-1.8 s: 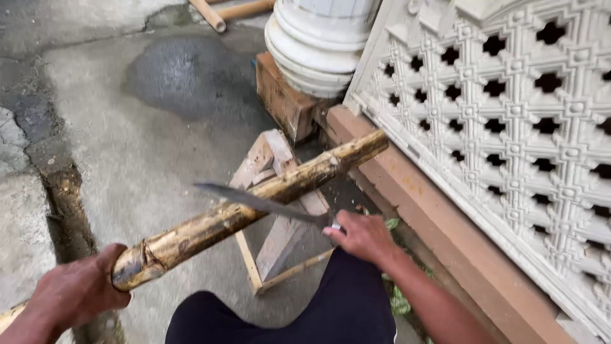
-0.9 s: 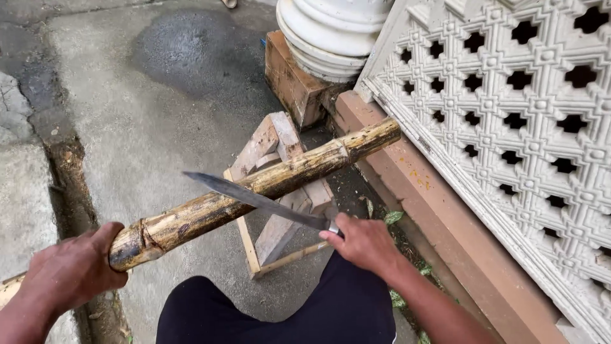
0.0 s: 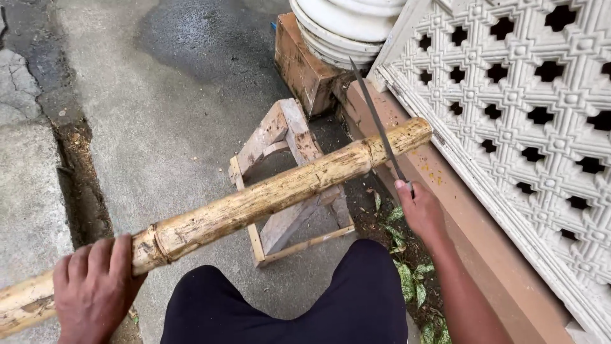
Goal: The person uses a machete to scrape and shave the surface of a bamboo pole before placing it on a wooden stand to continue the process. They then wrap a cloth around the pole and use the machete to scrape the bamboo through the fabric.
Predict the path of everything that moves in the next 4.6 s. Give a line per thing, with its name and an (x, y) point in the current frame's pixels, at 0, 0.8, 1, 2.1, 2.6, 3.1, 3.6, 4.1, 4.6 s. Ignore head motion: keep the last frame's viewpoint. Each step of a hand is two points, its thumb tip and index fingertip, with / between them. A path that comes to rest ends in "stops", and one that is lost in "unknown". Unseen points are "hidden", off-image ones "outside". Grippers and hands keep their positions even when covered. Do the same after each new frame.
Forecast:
machete with dark handle: (386, 143) (298, 207) (368, 159) (408, 139) (370, 142) (388, 144) (351, 156) (330, 173) (385, 116)
long bamboo pole: (205, 225) (204, 200) (203, 190) (205, 193) (205, 188) (203, 191) (205, 186) (212, 190) (202, 192)
left hand: (139, 265)/(120, 233) (149, 249)/(123, 220) (150, 233)/(127, 204) (156, 235)/(130, 207) (156, 234)/(129, 206) (157, 233)/(130, 207) (156, 229)/(131, 206) (159, 229)/(133, 206) (154, 235)/(127, 209)
right hand: (399, 185)/(406, 203) (351, 231)/(365, 230) (374, 204)/(389, 211) (403, 174)/(404, 182) (385, 171)/(391, 183) (406, 174)/(411, 194) (378, 185)/(389, 198) (374, 188)/(387, 194) (375, 167)/(384, 180)

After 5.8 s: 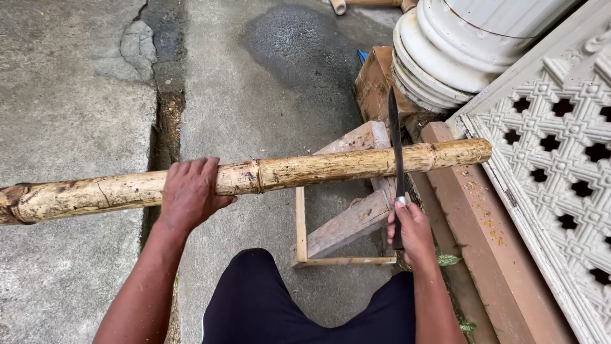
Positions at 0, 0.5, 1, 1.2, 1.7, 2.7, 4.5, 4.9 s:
machete with dark handle: (398, 167) (471, 179) (441, 145) (398, 160) (422, 147) (580, 175) (337, 86) (408, 150)
long bamboo pole: (243, 178) (255, 175) (266, 164) (269, 154) (258, 135) (264, 124) (262, 86) (262, 86)
left hand: (235, 199)/(218, 155) (238, 202)/(218, 163) (244, 177)/(215, 141) (270, 176)/(231, 146) (309, 168)/(264, 159) (325, 148)/(292, 134) (363, 92)/(385, 109) (380, 105)/(344, 105)
right hand: (401, 202)/(392, 204) (463, 209)/(475, 218) (459, 183)/(469, 193) (456, 185)/(466, 196) (460, 178)/(471, 183) (570, 213)/(588, 248) outside (466, 189)/(478, 200)

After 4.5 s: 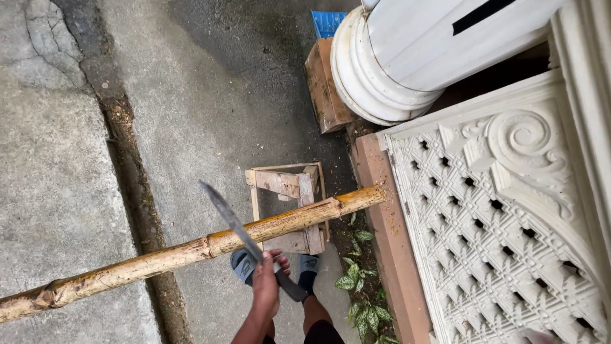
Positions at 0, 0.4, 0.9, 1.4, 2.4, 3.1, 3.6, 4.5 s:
machete with dark handle: (250, 244) (301, 239) (365, 221) (374, 232) (373, 223) (347, 228) (354, 224) (338, 222)
long bamboo pole: (200, 248) (200, 248) (224, 245) (224, 248) (233, 242) (233, 242) (232, 236) (228, 242)
left hand: (263, 254)/(276, 255) (273, 255)/(258, 235) (229, 258)/(221, 232) (224, 255)/(213, 236) (216, 247)/(208, 229) (216, 248)/(209, 231) stops
right hand: outside/(425, 302) (320, 277)/(329, 275) (350, 267)/(353, 267) (375, 258)/(379, 261) (354, 246)/(355, 252) (349, 257)/(349, 261) (346, 252)/(345, 259) (330, 255)/(331, 260)

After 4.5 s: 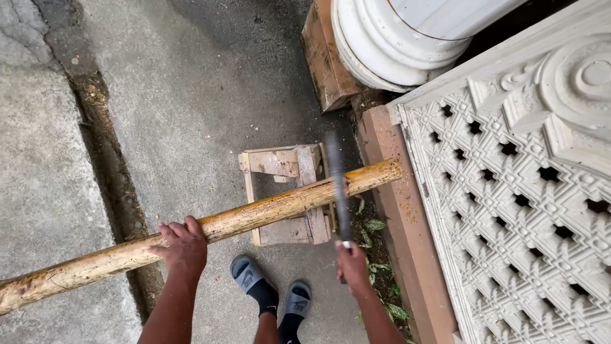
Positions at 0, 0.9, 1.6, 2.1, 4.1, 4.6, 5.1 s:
machete with dark handle: (341, 205) (343, 211) (372, 209) (331, 217) (170, 241) (153, 280) outside
long bamboo pole: (200, 231) (200, 235) (202, 231) (206, 233) (83, 324) stops
left hand: (189, 240)/(183, 216) (194, 243)/(188, 218) (192, 240)/(187, 216) (192, 241)/(187, 217) (206, 267)/(224, 262) (193, 303)/(220, 293) outside
right hand: (331, 246)/(333, 252) (336, 245)/(337, 251) (347, 240)/(348, 250) (336, 247)/(336, 256) unknown

